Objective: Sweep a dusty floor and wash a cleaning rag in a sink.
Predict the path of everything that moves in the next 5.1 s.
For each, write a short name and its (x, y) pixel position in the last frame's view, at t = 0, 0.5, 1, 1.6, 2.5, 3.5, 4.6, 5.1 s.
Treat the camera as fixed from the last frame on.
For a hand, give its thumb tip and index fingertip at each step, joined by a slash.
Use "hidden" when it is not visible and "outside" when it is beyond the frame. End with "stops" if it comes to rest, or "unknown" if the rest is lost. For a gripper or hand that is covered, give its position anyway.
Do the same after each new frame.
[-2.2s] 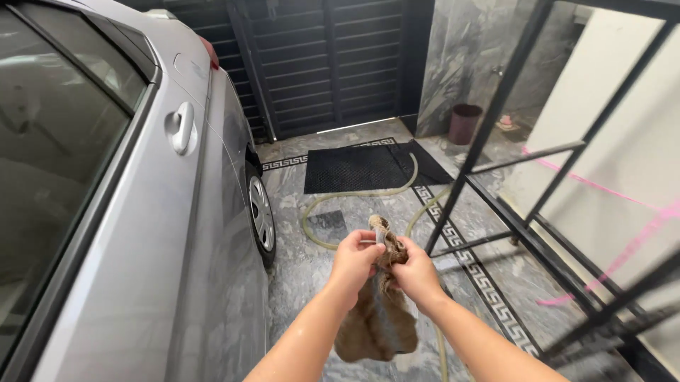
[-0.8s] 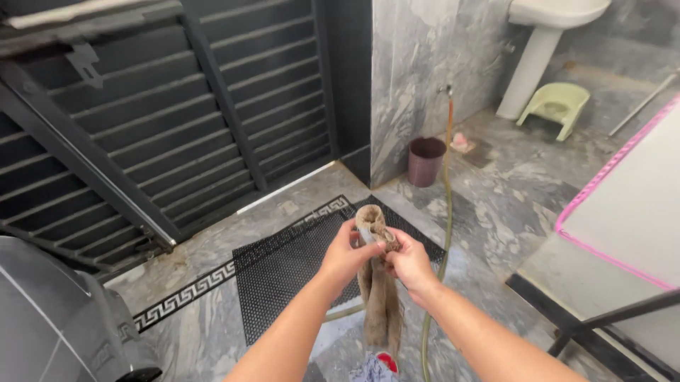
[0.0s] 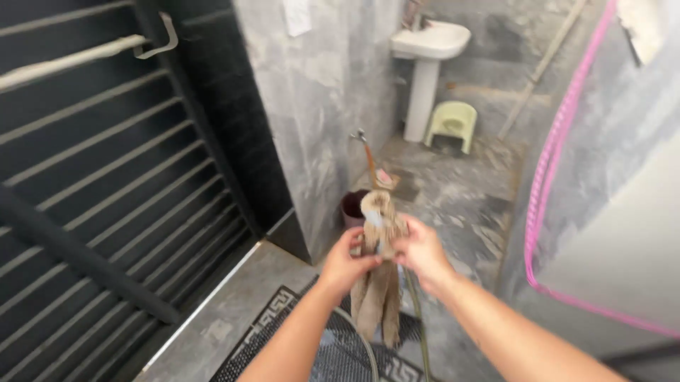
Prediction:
brown cleaning rag: (378, 267) (459, 196) (490, 126) (480, 76) outside (430, 57) stops
left hand: (377, 255)/(364, 225) (424, 183)/(414, 168) (467, 118)/(457, 112) (450, 78)/(445, 75) (455, 0)/(450, 0) (417, 40)/(411, 46) (412, 37)/(413, 44) (419, 38)/(420, 53)
right hand: (391, 242)/(385, 215) (477, 170)/(477, 153) (498, 116)/(499, 105) (497, 60)/(499, 54) outside (424, 44)/(418, 49) (423, 38)/(420, 42) (423, 48)/(419, 50)

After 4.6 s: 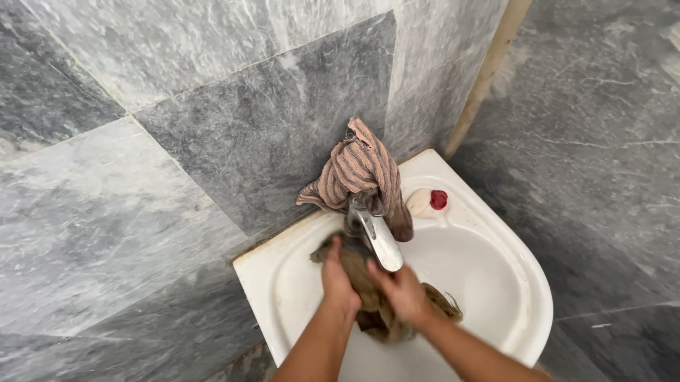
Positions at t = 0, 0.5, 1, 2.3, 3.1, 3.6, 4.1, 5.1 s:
brown cleaning rag: (374, 295) (381, 289) (374, 290) (383, 310) (385, 295) (383, 320) (345, 310) (346, 301)
left hand: (342, 236)/(359, 238) (362, 250)/(374, 261) (345, 239)/(370, 239) (369, 254)/(373, 268) (363, 270)/(348, 288) (371, 270)/(381, 271) (310, 238)/(327, 252) (336, 257)/(337, 240)
right hand: (371, 258)/(376, 244) (381, 261)/(378, 251) (395, 250)/(391, 250) (453, 317)/(442, 308) (413, 296)/(410, 258) (396, 356)/(390, 306) (357, 342)/(337, 321) (339, 335)/(350, 275)

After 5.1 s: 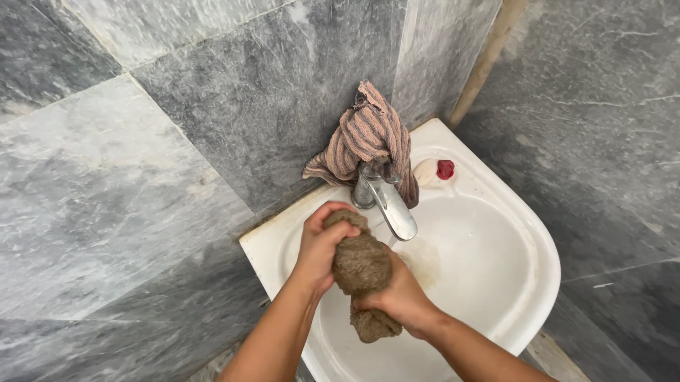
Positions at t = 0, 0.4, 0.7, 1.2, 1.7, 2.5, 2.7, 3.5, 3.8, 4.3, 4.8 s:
brown cleaning rag: (361, 270) (369, 258) (360, 238) (319, 205) (345, 198) outside outside outside hidden hidden hidden
left hand: (349, 227)/(348, 210) (360, 206)/(363, 194) (324, 199)/(333, 185) (380, 272)/(377, 252) (397, 241)/(375, 199) outside outside unknown
right hand: (357, 303)/(362, 245) (369, 292)/(359, 260) (355, 264)/(347, 233) (327, 256)/(353, 183) (343, 252)/(380, 174) outside outside outside unknown

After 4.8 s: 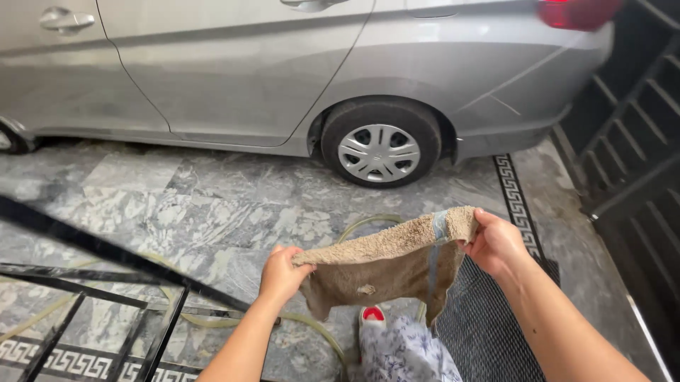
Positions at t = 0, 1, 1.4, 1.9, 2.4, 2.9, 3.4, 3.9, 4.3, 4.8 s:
brown cleaning rag: (382, 265) (260, 206) (177, 191) (94, 211) (36, 200) outside outside outside outside outside
left hand: (316, 272)/(305, 259) (151, 188)/(151, 182) (75, 100)/(70, 95) outside outside outside outside outside outside outside
right hand: (482, 210)/(464, 211) (258, 80)/(250, 85) (149, 84)/(155, 89) outside outside outside outside outside outside outside

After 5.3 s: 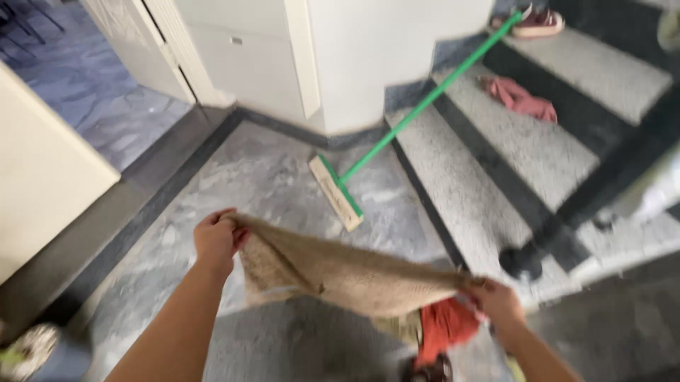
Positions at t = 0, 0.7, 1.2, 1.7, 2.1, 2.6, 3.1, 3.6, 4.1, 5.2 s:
brown cleaning rag: (340, 274) (327, 205) (350, 200) (350, 200) (350, 200) (350, 200) (350, 200) (345, 35) hidden (281, 41)
green long-handled floor squeegee: (430, 99) (430, 99) (430, 99) (430, 99) (430, 99) (445, 91) (457, 58) outside outside (350, 32)
left hand: (234, 219)/(237, 206) (286, 76)/(286, 74) (329, 100)/(324, 88) (387, 78)/(396, 63) (443, 68)/(451, 53) (434, 72)/(440, 59) (426, 81)/(426, 67) (404, 46)/(401, 42) (347, 25)/(358, 20) (366, 73)/(362, 71)
right hand: (467, 288)/(465, 286) (401, 183)/(399, 185) (383, 163)/(398, 170) (435, 99)/(448, 103) (472, 74)/(483, 76) (469, 77)/(482, 87) (461, 55)/(464, 59) outside outside outside

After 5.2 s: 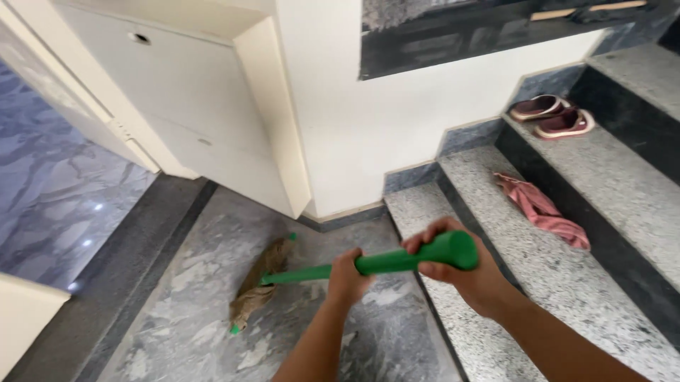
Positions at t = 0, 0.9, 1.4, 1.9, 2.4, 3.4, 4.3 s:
brown cleaning rag: (258, 284) (256, 253) (180, 193) (199, 196) (272, 261) (76, 343) outside
green long-handled floor squeegee: (356, 266) (342, 293) (262, 222) (288, 227) (391, 277) (229, 315) (306, 290)
left hand: (372, 270)/(366, 263) (366, 307)/(370, 295) (277, 246)/(274, 216) (303, 247)/(301, 216) (416, 302)/(431, 266) (239, 319)/(238, 308) (332, 289)/(318, 277)
right hand: (423, 267)/(430, 239) (443, 345)/(417, 317) (305, 234)/(301, 219) (338, 225)/(340, 216) (521, 295)/(519, 281) (263, 282)/(283, 281) (368, 226)/(383, 223)

